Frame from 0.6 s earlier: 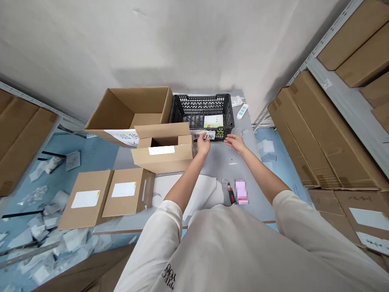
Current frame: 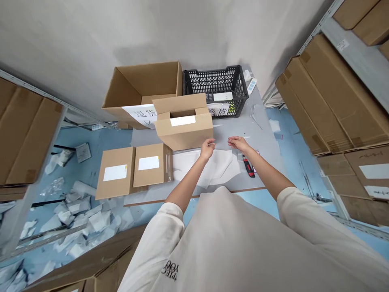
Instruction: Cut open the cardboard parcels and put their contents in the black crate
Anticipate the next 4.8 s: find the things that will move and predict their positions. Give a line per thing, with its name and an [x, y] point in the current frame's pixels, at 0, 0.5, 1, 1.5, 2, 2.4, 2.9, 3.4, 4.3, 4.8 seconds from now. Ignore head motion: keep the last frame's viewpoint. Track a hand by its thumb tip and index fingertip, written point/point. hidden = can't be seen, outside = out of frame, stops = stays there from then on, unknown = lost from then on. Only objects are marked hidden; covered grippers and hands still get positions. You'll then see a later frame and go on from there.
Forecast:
white packing sheet: [220, 168] [208, 171] [204, 175] [201, 165] [186, 134] [177, 102] [181, 116] [182, 114] [194, 131] [122, 160]
open cardboard box with white label: [185, 125] [185, 125] [185, 125] [185, 125] [185, 125] [185, 125] [185, 125] [185, 126] [203, 133] [140, 146]
left hand: [216, 143]/[215, 141] [203, 175]/[203, 169] [208, 174]/[205, 168] [199, 163]/[202, 160] [184, 126]/[186, 125] [177, 112]/[181, 109] [177, 117]/[181, 117] [165, 129]/[158, 120] [177, 144]/[172, 138] [115, 183]/[96, 177]
right hand: [227, 141]/[228, 139] [217, 170]/[218, 166] [205, 175]/[205, 169] [206, 163]/[203, 156] [197, 125]/[194, 122] [190, 110]/[186, 109] [187, 117]/[189, 124] [207, 115]/[207, 111] [232, 134]/[234, 128] [186, 139]/[186, 126]

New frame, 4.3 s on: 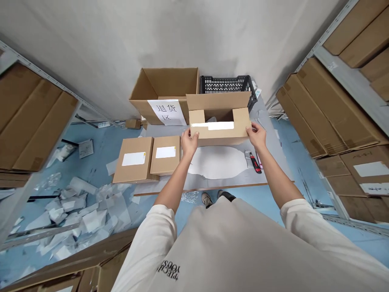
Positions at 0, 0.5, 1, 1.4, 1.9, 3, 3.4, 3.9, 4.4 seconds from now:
white packing sheet: [215, 119] [169, 123] [62, 201] hidden hidden hidden hidden hidden hidden
open cardboard box with white label: [220, 123] [175, 124] [63, 205] [52, 240] [121, 213] stops
small taped cardboard parcel: [166, 155] [166, 155] [166, 155] [166, 155] [166, 155] [170, 156] [191, 147] [212, 157] [212, 157]
left hand: [196, 132]/[191, 127] [150, 153]/[133, 147] [55, 253]/[31, 261] [61, 255]/[48, 258] [124, 190]/[119, 183] [180, 170]/[175, 165] [186, 167]/[186, 157] [199, 170]/[201, 155] [198, 150]/[193, 144]
right hand: [246, 125]/[246, 122] [210, 122]/[209, 114] [114, 171]/[113, 160] [98, 189]/[95, 183] [147, 161]/[146, 160] [181, 149]/[179, 137] [201, 148]/[208, 136] [224, 164]/[231, 160] [226, 147]/[227, 142]

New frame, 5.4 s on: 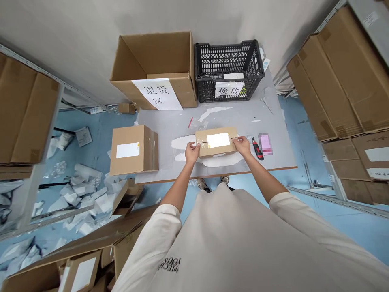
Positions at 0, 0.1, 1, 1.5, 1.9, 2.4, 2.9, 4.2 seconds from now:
right hand: [234, 139]/[237, 139] [233, 138]/[237, 134] [235, 140]/[236, 140] [232, 145]/[236, 137] [231, 135]/[235, 129] [239, 136]/[241, 137] [240, 140]/[239, 138] [227, 141]/[231, 131]

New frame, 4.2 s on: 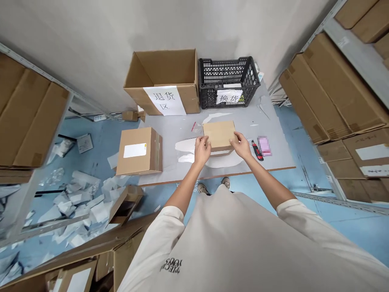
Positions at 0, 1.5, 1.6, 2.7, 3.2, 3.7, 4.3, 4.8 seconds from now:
small taped cardboard parcel: [219, 137] [202, 142] [209, 142] [216, 141] stops
red and black utility knife: [257, 151] [257, 151] [257, 151] [255, 147] [257, 146] [251, 135] [214, 140] [212, 140]
left hand: [208, 143]/[209, 137] [185, 150]/[183, 142] [192, 151]/[191, 144] [211, 152]/[208, 146] [210, 152]/[208, 146] [207, 155]/[209, 148] [207, 159]/[210, 149] [208, 160]/[211, 149]
right hand: [229, 141]/[233, 132] [217, 145]/[218, 141] [225, 145]/[225, 141] [253, 153]/[254, 151] [256, 150]/[257, 148] [248, 132]/[247, 133] [214, 141]/[211, 140] [212, 141]/[210, 139]

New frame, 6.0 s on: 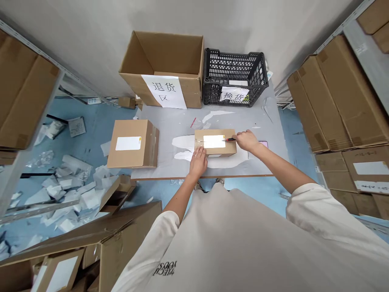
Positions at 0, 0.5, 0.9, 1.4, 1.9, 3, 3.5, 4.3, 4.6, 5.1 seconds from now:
red and black utility knife: [235, 139] [247, 138] [230, 140] [242, 139] [252, 142] [244, 141] [249, 149] [249, 153] [252, 152] [253, 150]
left hand: [205, 158]/[207, 148] [206, 155]/[207, 147] [209, 157]/[208, 148] [209, 157]/[207, 147] [217, 153]/[216, 143] [220, 154]/[220, 142] [221, 154]/[220, 143] [219, 151]/[219, 140] stops
right hand: [239, 140]/[234, 140] [249, 138]/[245, 138] [232, 140]/[229, 141] [244, 140]/[240, 141] [253, 143]/[250, 142] [241, 143]/[240, 144] [243, 149]/[242, 151] [251, 155]/[249, 154] [252, 154]/[252, 152] [253, 152]/[252, 151]

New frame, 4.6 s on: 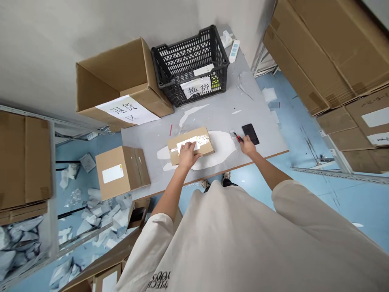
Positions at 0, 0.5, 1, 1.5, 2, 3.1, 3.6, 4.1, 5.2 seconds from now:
red and black utility knife: [240, 140] [239, 139] [223, 139] [222, 139] [234, 126] [212, 139] [216, 133] [216, 136] [217, 138]
left hand: [200, 154]/[197, 142] [200, 153]/[196, 141] [194, 143]/[192, 132] [195, 141]/[191, 131] [195, 143]/[190, 132] [192, 150]/[189, 143] [207, 146]/[196, 134] [197, 161]/[202, 142] [197, 159]/[198, 146]
right hand: [239, 142]/[240, 140] [239, 141]/[239, 140] [222, 141]/[218, 136] [221, 142]/[219, 136] [230, 130]/[231, 123] [209, 143]/[211, 140] [212, 135]/[216, 134] [210, 135]/[212, 135] [214, 139]/[215, 139]

